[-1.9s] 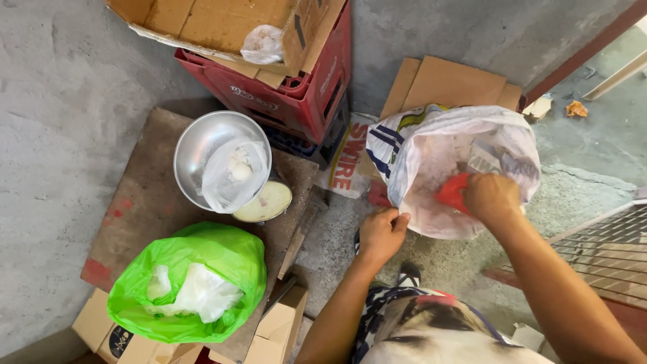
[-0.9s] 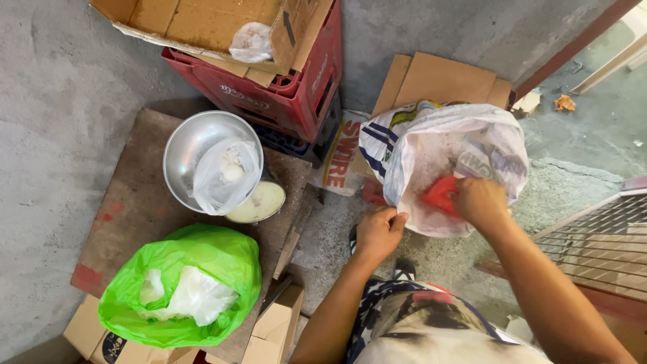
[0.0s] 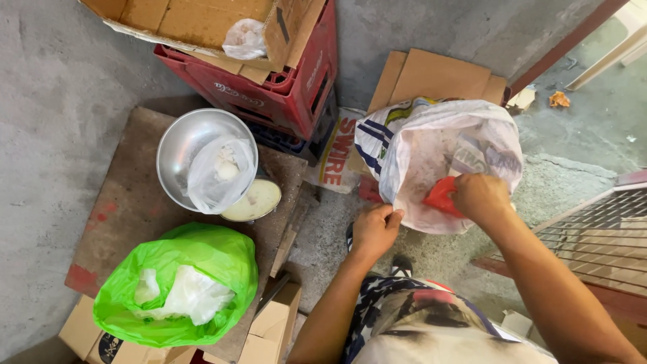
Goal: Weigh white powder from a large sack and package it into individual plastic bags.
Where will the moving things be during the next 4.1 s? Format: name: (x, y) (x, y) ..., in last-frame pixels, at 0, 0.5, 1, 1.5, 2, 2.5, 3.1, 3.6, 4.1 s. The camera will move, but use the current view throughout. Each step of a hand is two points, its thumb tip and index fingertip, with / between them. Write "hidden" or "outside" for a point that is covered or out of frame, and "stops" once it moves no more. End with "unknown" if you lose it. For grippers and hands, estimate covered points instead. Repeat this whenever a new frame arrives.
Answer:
red plastic scoop: (443, 196) (440, 195) (484, 229) (433, 258) (228, 235) (172, 227) (371, 218) (466, 192) (458, 184)
left hand: (403, 213)/(392, 220) (404, 217)/(392, 224) (404, 253)/(397, 252) (300, 284)/(295, 280) (188, 233)/(175, 213) (162, 239)/(147, 218) (248, 256)/(239, 241) (396, 231)/(384, 228) (399, 229)/(388, 234)
right hand: (450, 194)/(462, 191) (451, 197)/(458, 195) (511, 246)/(520, 230) (464, 269)/(464, 254) (239, 241)/(252, 218) (194, 244)/(201, 228) (401, 232)/(406, 220) (483, 194)/(494, 182) (470, 182)/(478, 177)

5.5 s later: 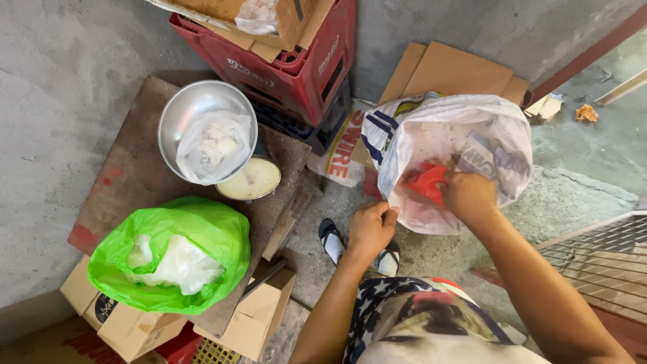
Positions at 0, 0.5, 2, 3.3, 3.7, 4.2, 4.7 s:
red plastic scoop: (429, 183) (434, 186) (450, 196) (177, 176) (212, 206) (444, 225) (485, 223)
left hand: (397, 210)/(389, 217) (404, 211)/(393, 218) (394, 215)/(385, 221) (177, 204)/(156, 178) (164, 237)/(146, 220) (332, 262)/(331, 252) (402, 232)/(391, 233)
right hand: (443, 189)/(455, 188) (447, 190)/(457, 187) (468, 201)/(479, 190) (191, 187)/(200, 176) (227, 216)/(236, 201) (473, 242)/(489, 232) (506, 229)/(520, 216)

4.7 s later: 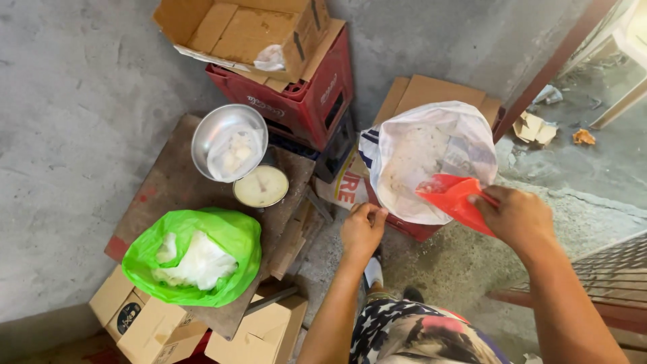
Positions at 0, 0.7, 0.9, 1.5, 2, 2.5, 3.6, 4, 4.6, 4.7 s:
red plastic scoop: (457, 199) (410, 166) (403, 174) (436, 167) (429, 182) (425, 156) (424, 163) (423, 176) (415, 179) (423, 183)
left hand: (386, 210)/(378, 213) (384, 196)/(385, 203) (385, 195)/(384, 204) (385, 195)/(380, 205) stops
right hand: (473, 200)/(486, 192) (422, 176)/(421, 174) (416, 183)/(416, 180) (439, 159)/(450, 159) (435, 162)/(439, 165) (430, 152)/(442, 153) (435, 161)/(443, 160) (434, 177)/(444, 182) (425, 180)/(436, 179) (431, 181)/(441, 181)

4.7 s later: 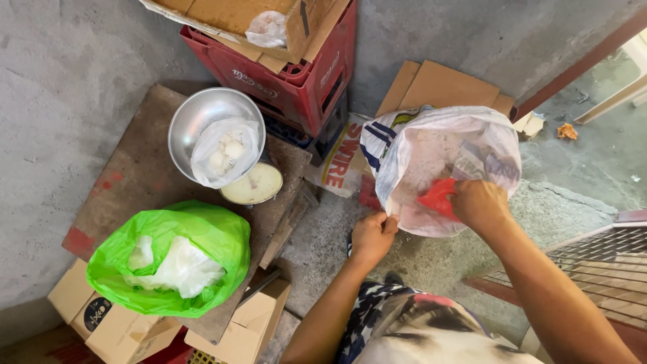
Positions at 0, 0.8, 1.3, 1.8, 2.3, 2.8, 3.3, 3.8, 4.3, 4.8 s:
red plastic scoop: (439, 197) (446, 208) (466, 236) (362, 224) (204, 176) (238, 189) (366, 205) (514, 222) (420, 198) (444, 181)
left hand: (397, 216)/(392, 226) (404, 227)/(393, 231) (395, 260)/(392, 255) (256, 246)/(246, 235) (186, 185)/(176, 164) (147, 212)/(135, 196) (283, 243)/(282, 234) (395, 231)/(388, 223) (394, 215)/(382, 219) (395, 211)/(384, 218)
right hand: (449, 197)/(458, 196) (463, 215)/(471, 208) (493, 249)/(503, 239) (387, 235)/(396, 214) (223, 178)/(234, 167) (255, 196)/(266, 181) (393, 210)/(401, 198) (541, 225)/(551, 219) (434, 204)/(440, 199) (448, 185)/(461, 187)

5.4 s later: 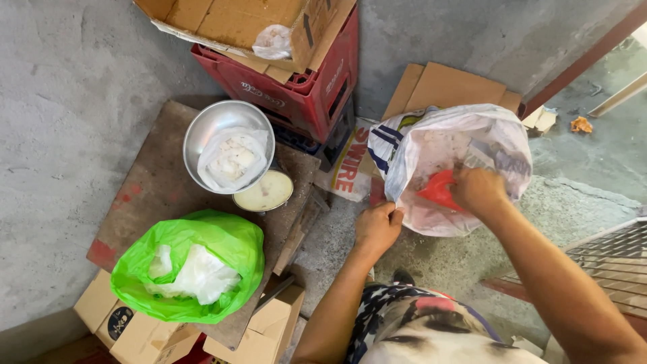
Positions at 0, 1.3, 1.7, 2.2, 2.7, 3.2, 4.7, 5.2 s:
red plastic scoop: (440, 190) (445, 201) (430, 196) (465, 219) (446, 246) (276, 212) (469, 214) (488, 223)
left hand: (402, 211)/(394, 215) (404, 213)/(397, 216) (405, 214)/(397, 218) (399, 224)/(393, 226) (371, 269)/(367, 267) (217, 237)/(197, 222) (367, 250)/(365, 236) (404, 231)/(394, 226)
right hand: (451, 186)/(461, 186) (455, 195)/(465, 192) (442, 195)/(450, 193) (483, 228)/(495, 215) (479, 252)/(488, 232) (296, 215)/(304, 194) (500, 227)/(506, 221) (509, 224)/(519, 214)

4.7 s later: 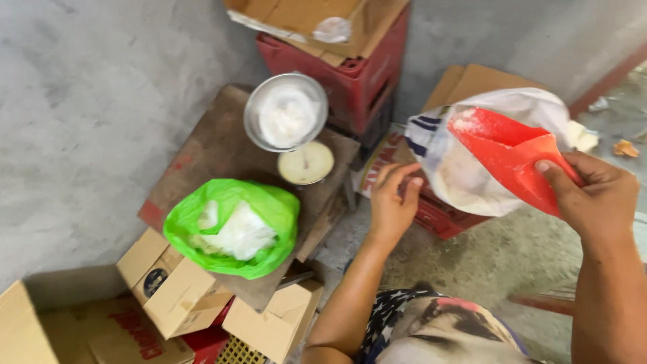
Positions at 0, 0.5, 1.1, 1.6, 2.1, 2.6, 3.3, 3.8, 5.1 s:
red plastic scoop: (514, 157) (529, 185) (471, 163) (470, 168) (472, 164) (465, 173) (498, 181) (481, 189) (252, 105)
left hand: (417, 179)/(416, 166) (446, 185)/(436, 181) (441, 175)/(429, 181) (443, 175)/(433, 179) (441, 173)/(430, 178) (443, 177)/(433, 181) (439, 179)/(432, 181) (402, 199)/(398, 199) (251, 134)/(248, 112)
right hand: (544, 165)/(550, 162) (551, 183)/(561, 178) (488, 156)/(496, 158) (484, 169)/(492, 173) (483, 162)/(493, 166) (473, 178)/(484, 183) (519, 193)/(529, 187) (511, 199)/(521, 183) (271, 122)/(270, 119)

